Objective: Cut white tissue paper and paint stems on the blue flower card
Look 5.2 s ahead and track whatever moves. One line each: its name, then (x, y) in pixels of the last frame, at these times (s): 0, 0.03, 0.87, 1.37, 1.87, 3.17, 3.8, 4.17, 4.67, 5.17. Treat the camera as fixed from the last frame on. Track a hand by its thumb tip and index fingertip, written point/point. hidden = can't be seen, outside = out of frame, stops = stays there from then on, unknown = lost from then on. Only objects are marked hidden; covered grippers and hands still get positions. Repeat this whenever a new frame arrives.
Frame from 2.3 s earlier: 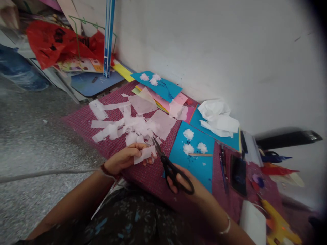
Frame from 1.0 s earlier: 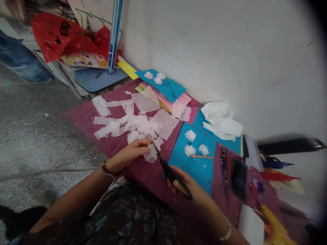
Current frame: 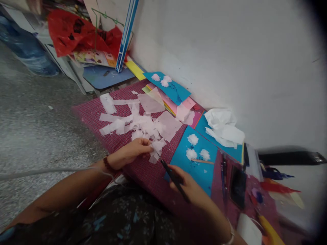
black-handled scissors: (170, 173) (170, 173) (192, 194) (189, 188) (183, 187) hidden hidden (185, 190) (181, 208) (161, 188)
white tissue strip: hidden hidden hidden hidden hidden hidden (117, 131) (115, 128) (133, 165) (134, 167)
left hand: (163, 151)/(159, 151) (164, 151)/(159, 151) (157, 137)/(158, 139) (156, 119)/(154, 118) (164, 107)/(159, 107) (135, 119)/(129, 122) (136, 120)/(129, 124) (135, 121)/(131, 122) (144, 166)/(131, 165) (142, 173)/(128, 174)
right hand: (177, 183)/(173, 167) (177, 182)/(173, 167) (202, 201)/(198, 185) (198, 197)/(200, 182) (195, 200)/(194, 183) unknown

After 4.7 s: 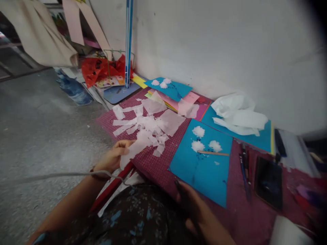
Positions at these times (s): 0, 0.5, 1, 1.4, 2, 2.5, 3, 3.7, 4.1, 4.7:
black-handled scissors: (185, 196) (160, 172) (163, 164) (167, 161) (162, 163) (163, 161) (167, 160) (163, 161) (165, 160) (162, 163)
white tissue strip: (133, 151) (134, 152) (140, 147) (143, 142) (145, 144) (145, 145) (148, 141) (148, 142) (149, 141) (148, 139)
left hand: (141, 151)/(133, 153) (139, 156)/(132, 159) (146, 148)/(139, 150) (151, 142)/(145, 145) (155, 144)/(150, 145) (157, 142)/(152, 144) (158, 140)/(156, 142) (160, 141)/(159, 142) (161, 140)/(161, 141) (160, 140)/(157, 141)
right hand: (195, 217)/(188, 183) (171, 192)/(165, 174) (175, 176)/(170, 173) (186, 174)/(176, 174) (179, 175)/(171, 178) (176, 170)/(173, 176) (180, 166)/(175, 168) (178, 170)/(172, 173) (175, 167)/(175, 174) (174, 173)/(172, 174)

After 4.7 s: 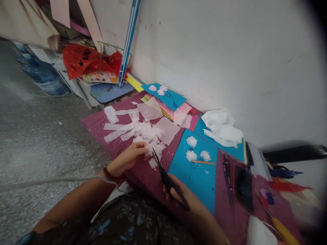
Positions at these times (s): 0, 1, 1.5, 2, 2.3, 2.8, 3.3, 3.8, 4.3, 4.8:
black-handled scissors: (165, 177) (166, 178) (166, 179) (166, 183) (174, 180) (181, 190) (171, 195) (163, 185) (164, 180) (167, 178)
white tissue strip: (127, 135) (129, 129) (130, 126) (140, 138) (150, 157) (160, 160) (143, 161) (146, 162) (148, 160) (152, 154)
left hand: (161, 151)/(157, 152) (150, 138)/(150, 140) (142, 127)/(141, 128) (153, 134)/(148, 137) (166, 150)/(162, 148) (173, 154)/(171, 155) (162, 156)/(148, 156) (164, 159)/(150, 159) (165, 159)/(151, 158) (165, 157)/(160, 157)

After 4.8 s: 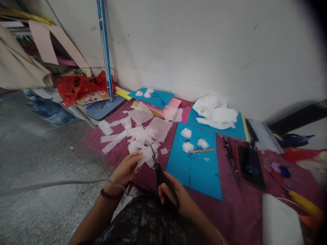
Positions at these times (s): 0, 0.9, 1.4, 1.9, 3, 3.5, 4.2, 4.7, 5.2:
black-handled scissors: (160, 175) (155, 176) (157, 172) (154, 179) (158, 172) (159, 174) (157, 177) (158, 175) (159, 174)
white tissue strip: (144, 157) (139, 156) (140, 155) (139, 153) (144, 152) (142, 151) (145, 155) (148, 154) (148, 154)
left hand: (155, 156)/(153, 157) (154, 152)/(150, 153) (152, 152)/(148, 151) (148, 137)/(153, 143) (156, 148)/(157, 139) (152, 150)/(148, 153) (158, 151)/(155, 156) (162, 151)/(159, 156) (162, 149)/(159, 154)
right hand: (170, 182)/(166, 180) (168, 184)/(164, 185) (171, 178)/(166, 182) (170, 188)/(163, 186) (169, 177)/(166, 180) (172, 181)/(166, 181) (172, 187)/(166, 185) (174, 183)/(170, 189) (173, 181)/(169, 185)

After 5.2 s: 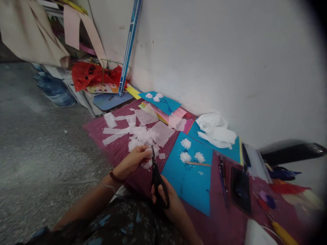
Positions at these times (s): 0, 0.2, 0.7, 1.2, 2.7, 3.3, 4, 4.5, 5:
black-handled scissors: (156, 174) (157, 173) (163, 170) (161, 171) (165, 172) (158, 177) (154, 176) (154, 172) (154, 176)
white tissue strip: hidden hidden hidden hidden (126, 103) (142, 138) (141, 146) (135, 155) (138, 152)
left hand: (164, 151)/(158, 155) (163, 148)/(158, 152) (154, 132)/(158, 129) (157, 129)/(152, 131) (138, 106)/(136, 104) (151, 142)/(150, 139) (155, 152)/(157, 138) (150, 152)/(146, 154) (154, 149)/(148, 150)
right hand: (170, 183)/(163, 187) (174, 185)/(163, 189) (182, 179)/(170, 176) (182, 185)/(167, 180) (180, 185)/(171, 179) (169, 195)/(164, 173) (169, 189)/(159, 180) (167, 181)/(161, 172) (171, 192)/(159, 183)

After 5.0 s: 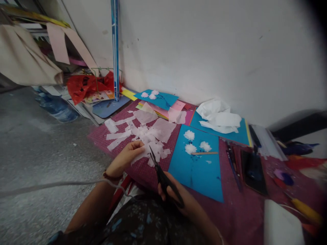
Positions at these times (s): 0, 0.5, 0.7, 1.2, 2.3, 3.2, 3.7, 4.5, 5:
black-handled scissors: (160, 174) (162, 171) (164, 170) (161, 175) (162, 173) (163, 174) (166, 167) (170, 166) (170, 167)
white tissue strip: (142, 154) (144, 153) (145, 156) (143, 156) (146, 144) (149, 147) (153, 149) hidden hidden
white tissue strip: (117, 142) (117, 142) (117, 142) (117, 142) (117, 142) (117, 142) (117, 142) (120, 139) (119, 133)
left hand: (157, 148)/(152, 150) (160, 149)/(156, 150) (158, 151)/(154, 151) (158, 149)/(155, 149) (157, 143)/(153, 144) (161, 147)/(157, 148) (165, 148)/(162, 151) (142, 131)/(138, 129) (127, 122)/(124, 124)
right hand: (179, 186)/(167, 180) (175, 179)/(168, 177) (179, 178)/(169, 174) (174, 185)/(168, 182) (177, 181)/(168, 178) (180, 184)/(172, 183) (185, 175)/(175, 184) (188, 171)/(178, 181) (187, 171)/(178, 184)

